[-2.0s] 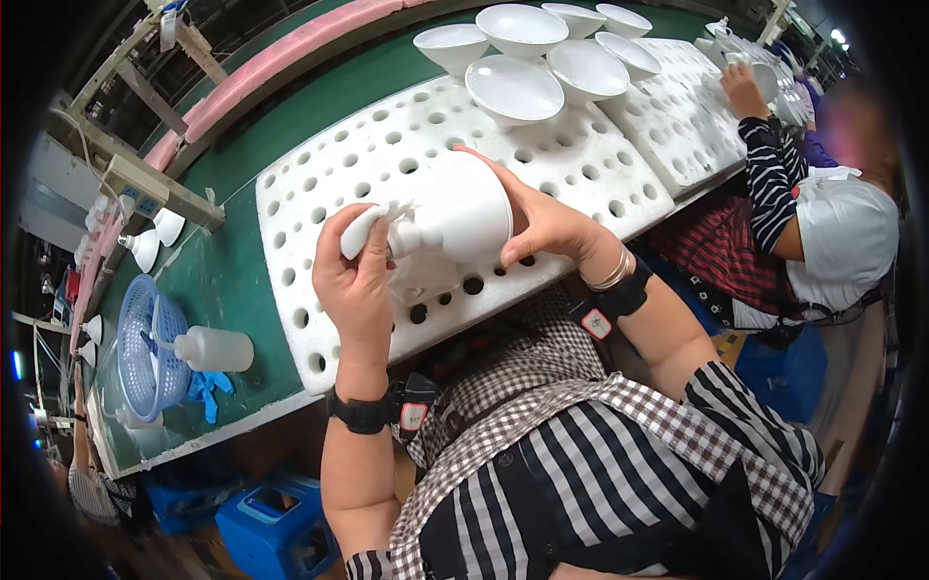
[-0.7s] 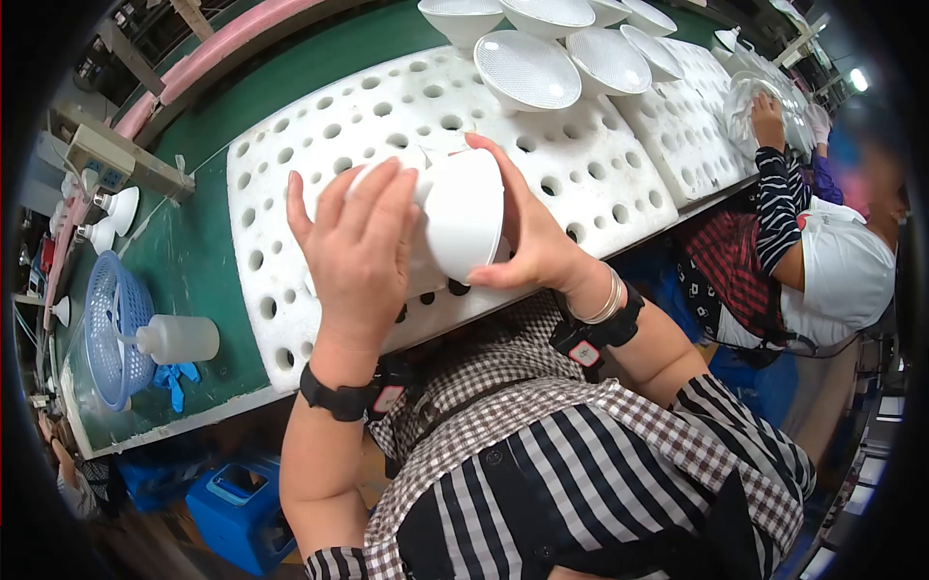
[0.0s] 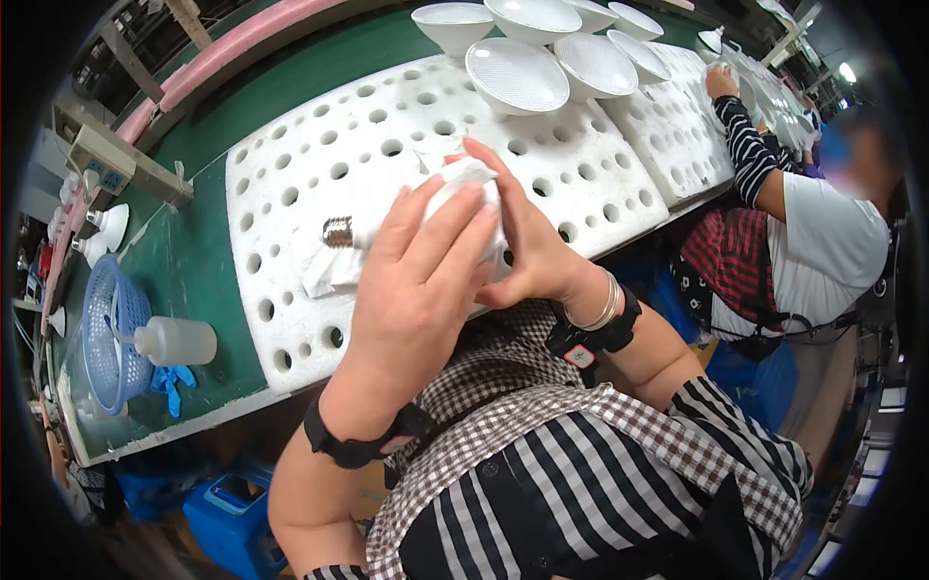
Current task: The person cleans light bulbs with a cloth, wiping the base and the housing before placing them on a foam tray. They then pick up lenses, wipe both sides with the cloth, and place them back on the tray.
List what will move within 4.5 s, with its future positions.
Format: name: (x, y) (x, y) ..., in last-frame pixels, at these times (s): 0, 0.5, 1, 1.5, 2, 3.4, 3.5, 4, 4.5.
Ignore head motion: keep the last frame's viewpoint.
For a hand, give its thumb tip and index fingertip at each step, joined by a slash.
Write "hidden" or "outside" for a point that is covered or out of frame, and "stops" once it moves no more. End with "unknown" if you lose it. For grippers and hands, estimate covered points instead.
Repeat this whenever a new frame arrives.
white reflector light bulb: (436, 210) (479, 199) (483, 199) (483, 187) (481, 181) (488, 196) (499, 195) (489, 189) (444, 153)
small white sponge: (464, 188) (438, 160) (412, 135) (336, 141) (497, 164) (465, 156) (482, 168) (341, 168) (326, 194)
left hand: (444, 245)/(452, 196) (410, 204)/(416, 172) (430, 176)/(445, 142) (367, 195)/(373, 149) (459, 225)/(478, 179) (463, 203)/(475, 169) (474, 221)/(494, 185) (311, 168)/(319, 150) (290, 189)/(311, 170)
right hand: (476, 296)/(472, 144) (548, 244)/(494, 132) (523, 233)/(512, 120) (529, 221)/(522, 113) (532, 221)/(522, 117) (526, 224)/(515, 126) (523, 231)/(514, 128) (542, 219)/(522, 121) (425, 196)/(474, 94)

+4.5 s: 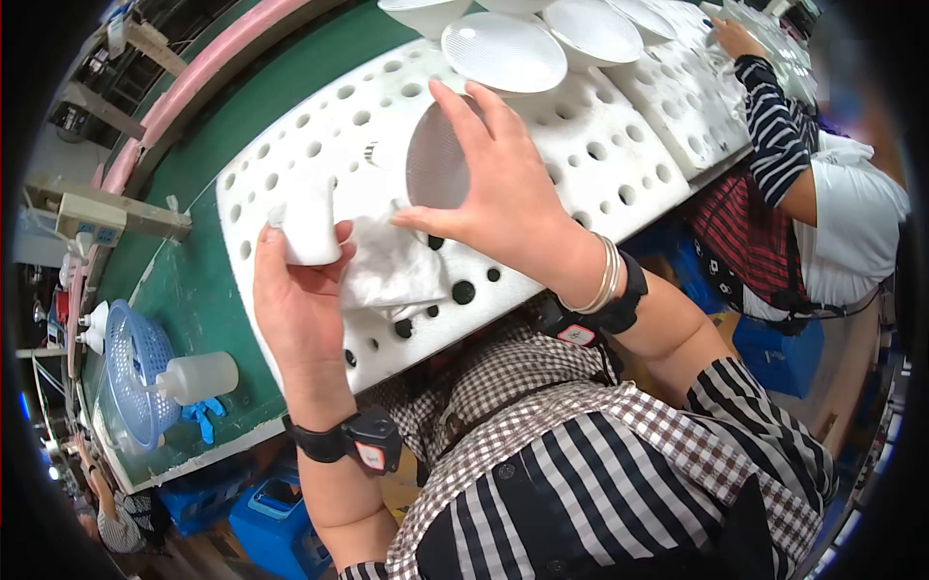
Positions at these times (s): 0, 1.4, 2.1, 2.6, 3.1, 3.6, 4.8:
white reflector light bulb: (431, 157) (451, 127) (451, 127) (451, 127) (451, 127) (451, 127) (440, 209)
small white sponge: (309, 225) hidden (477, 155) (456, 161) (417, 194) (380, 228) (336, 237)
translucent squeeze bottle: (199, 377) hidden (376, 294) (213, 347) hidden hidden (193, 373)

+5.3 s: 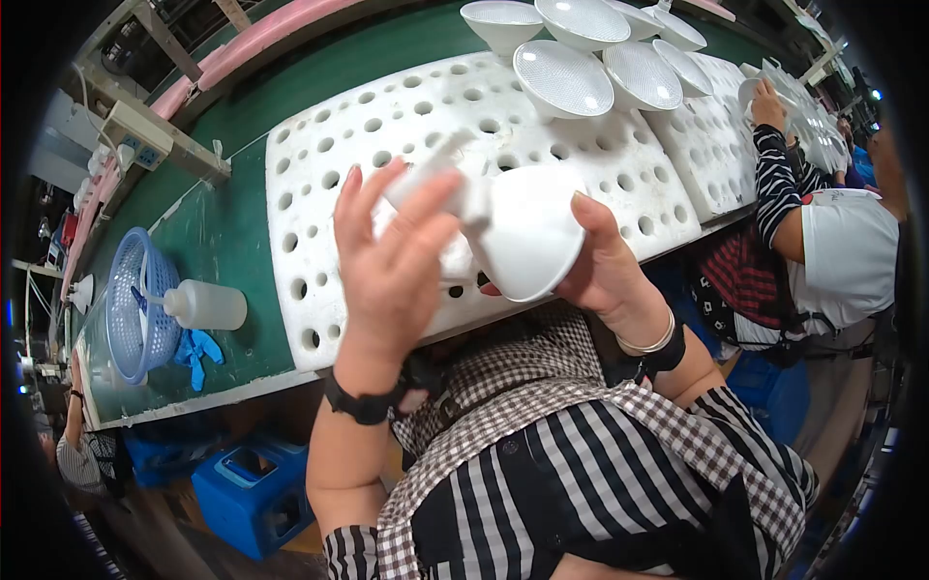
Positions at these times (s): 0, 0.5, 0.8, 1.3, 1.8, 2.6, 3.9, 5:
white reflector light bulb: (520, 226) (518, 225) (496, 219) (503, 224) (503, 230) (496, 227) (492, 211) (489, 217)
small white sponge: (438, 174) (445, 198) (373, 171) (417, 190) (408, 185) (406, 165) (448, 199) (489, 240)
left hand: (428, 230)/(439, 225) (430, 237)/(444, 206) (404, 205)/(414, 184) (411, 236)/(430, 207) (394, 209)/(394, 175) (406, 181)/(400, 158) (455, 251)/(474, 212) (467, 283)/(492, 256)
right hand: (581, 193)/(507, 186) (563, 228)/(527, 176) (536, 227)/(518, 170) (538, 234)/(519, 173) (558, 228)/(517, 180) (573, 163)/(480, 202) (539, 219)/(524, 152) (541, 258)/(520, 133)

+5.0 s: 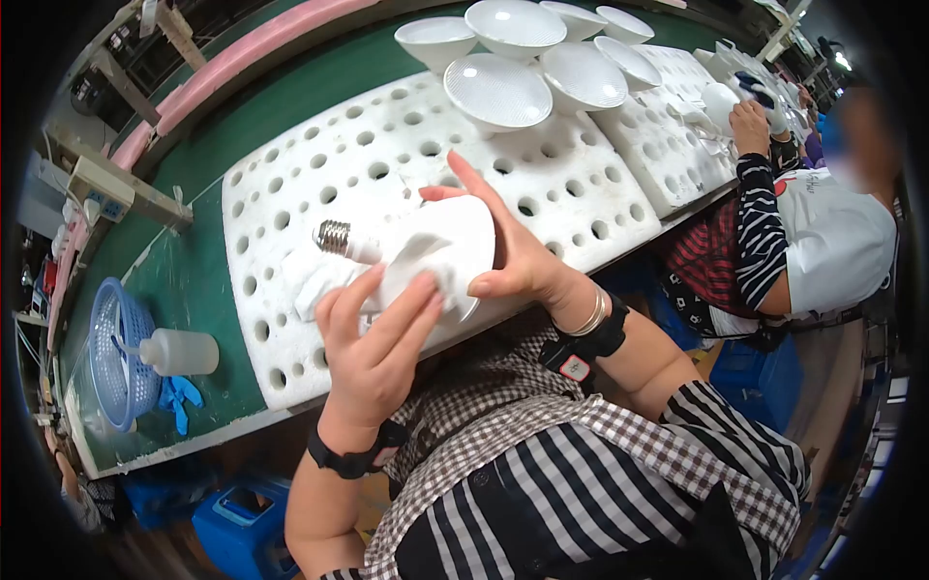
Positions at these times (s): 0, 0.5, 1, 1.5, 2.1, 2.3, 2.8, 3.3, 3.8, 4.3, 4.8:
white reflector light bulb: (430, 246) (442, 259) (426, 234) (432, 228) (452, 210) (463, 213) (454, 242) (458, 235) (443, 252) (450, 216) (479, 222)
small white sponge: (421, 275) (325, 241) (345, 228) (347, 187) (281, 200) (269, 223) stops
white wiping cloth: (322, 283) (322, 283) (322, 283) (322, 283) (322, 283) (322, 283) (447, 230) (292, 207) (385, 213) (483, 183) (330, 206)
left hand: (409, 318)/(428, 290) (307, 240)/(321, 208) (318, 216)/(333, 203) (361, 237)/(379, 196) (290, 208)/(276, 175) (373, 258)/(352, 206) (436, 245)/(420, 209) (277, 213)/(278, 194) (336, 162)/(336, 208) (462, 218)/(441, 198) (296, 176)/(317, 190)
right hand: (474, 289)/(454, 157) (507, 182)/(421, 214) (466, 267)/(457, 164) (478, 208)/(437, 171) (512, 172)/(450, 179) (527, 185)/(471, 172) (482, 265)/(461, 166) (501, 229)/(475, 169) (482, 217)/(437, 212) (490, 230)/(470, 172) (520, 244)/(481, 146)

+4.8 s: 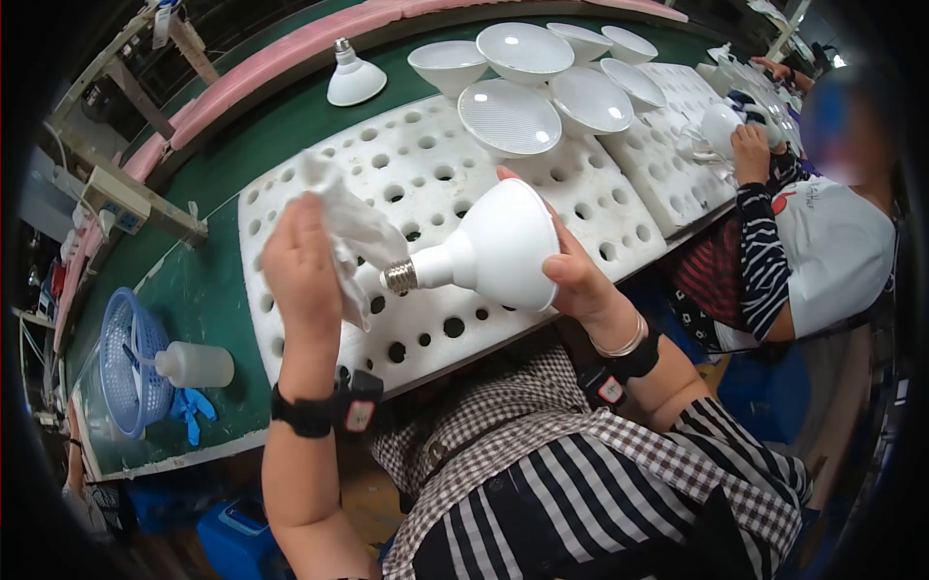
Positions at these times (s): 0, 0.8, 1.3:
white reflector light bulb: (496, 249) (464, 270) (459, 257)
white wiping cloth: (353, 232) (421, 208) (502, 251)
left hand: (321, 202)/(340, 216) (385, 257)/(393, 228) (462, 276)/(453, 252)
right hand: (536, 273)/(496, 175) (534, 236)/(450, 230) (526, 225)/(462, 230)

